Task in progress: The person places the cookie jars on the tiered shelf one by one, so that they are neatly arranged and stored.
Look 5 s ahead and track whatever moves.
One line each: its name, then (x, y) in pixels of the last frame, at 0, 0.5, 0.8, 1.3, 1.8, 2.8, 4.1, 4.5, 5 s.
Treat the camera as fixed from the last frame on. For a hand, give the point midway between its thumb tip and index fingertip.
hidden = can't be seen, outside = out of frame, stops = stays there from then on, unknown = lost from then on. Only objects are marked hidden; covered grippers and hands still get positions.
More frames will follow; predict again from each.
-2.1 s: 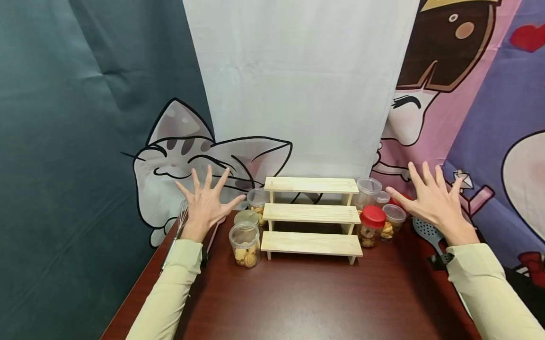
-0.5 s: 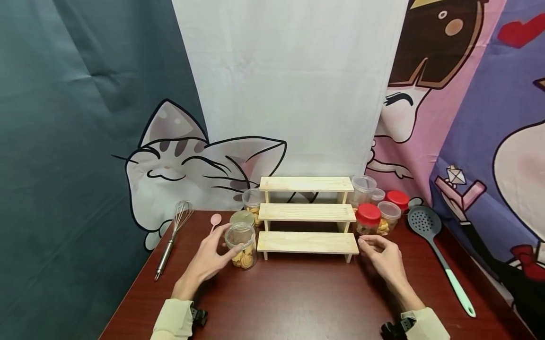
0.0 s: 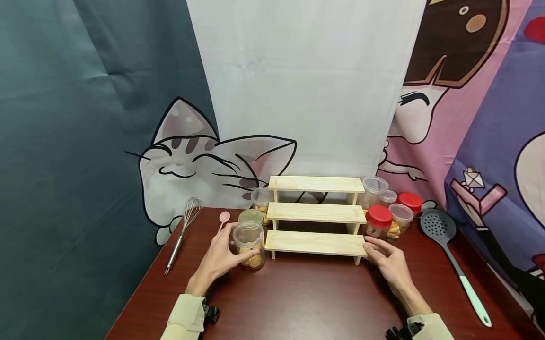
wide clear-lidded cookie jar: (250, 247) (259, 225) (280, 209) (311, 183) (336, 167) (350, 166) stops
left hand: (248, 238) (259, 217) (280, 201) (311, 174) (338, 159) (345, 177) (291, 190) (253, 206) (250, 219)

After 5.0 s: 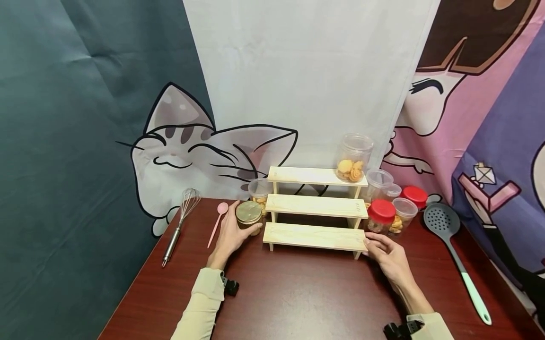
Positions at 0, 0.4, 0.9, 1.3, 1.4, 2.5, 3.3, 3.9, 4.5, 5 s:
gold-lidded cookie jar: (250, 218) (249, 217) (243, 204) (261, 188) (266, 185) (315, 163) stops
left hand: (248, 213) (248, 213) (243, 199) (261, 181) (266, 178) (315, 156) (312, 163) (294, 169) (254, 183) (255, 191)

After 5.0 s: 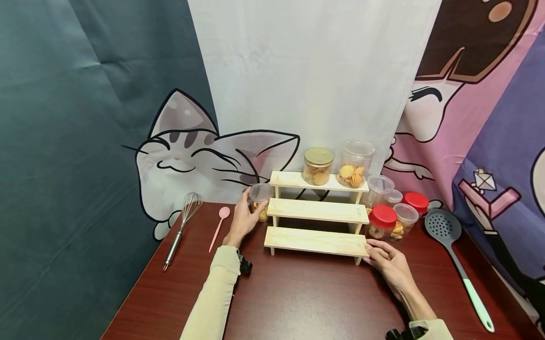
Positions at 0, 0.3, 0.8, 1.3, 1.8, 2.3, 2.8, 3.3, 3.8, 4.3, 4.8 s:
tall clear-lidded cookie jar: (261, 202) (260, 203) (256, 204) (255, 195) (255, 177) (267, 164) (286, 162) stops
left hand: (257, 195) (257, 196) (252, 195) (251, 186) (252, 166) (263, 151) (282, 149) (281, 150) (266, 184) (266, 216) (270, 230)
right hand: (367, 247) (367, 247) (367, 247) (367, 247) (367, 247) (367, 247) (367, 247) (367, 246) (366, 246) (367, 245) (391, 227)

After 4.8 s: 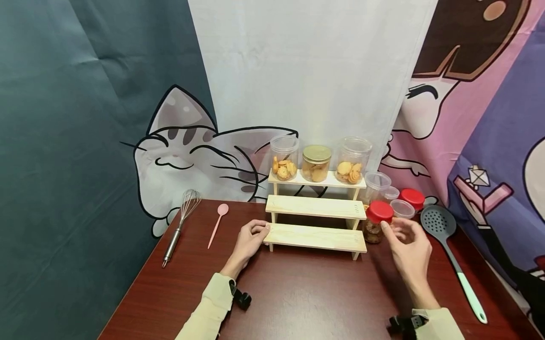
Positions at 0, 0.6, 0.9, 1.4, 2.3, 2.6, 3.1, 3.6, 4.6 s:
narrow red-lidded cookie jar: (376, 222) (377, 222) (378, 221) (387, 203) (332, 189) (316, 189) (300, 189) stops
right hand: (388, 223) (380, 212) (380, 209) (395, 189) (338, 174) (319, 174) (301, 175) (301, 177) (384, 196)

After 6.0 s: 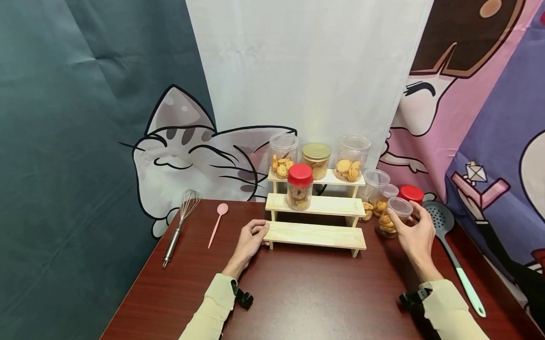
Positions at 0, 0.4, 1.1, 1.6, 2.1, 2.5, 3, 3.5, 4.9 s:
small clear-lidded cookie jar: (394, 216) (393, 212) (372, 191) (338, 191) (322, 189) stops
right hand: (402, 206) (401, 199) (383, 174) (342, 177) (325, 177) (322, 176) (329, 181) (370, 190) (416, 195)

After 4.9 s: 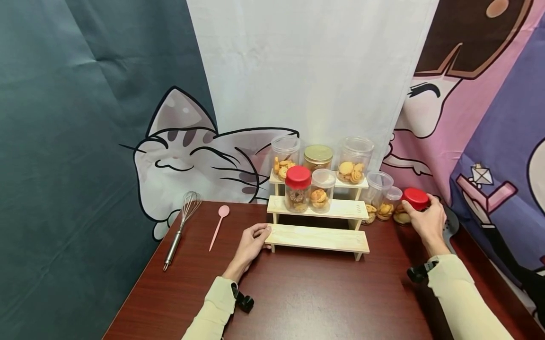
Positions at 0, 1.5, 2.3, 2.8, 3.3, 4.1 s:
wide red-lidded cookie jar: (410, 206) (413, 201) (366, 200) (354, 195) (347, 192) (346, 192)
right hand: (420, 198) (422, 189) (372, 188) (359, 184) (352, 183) (392, 187)

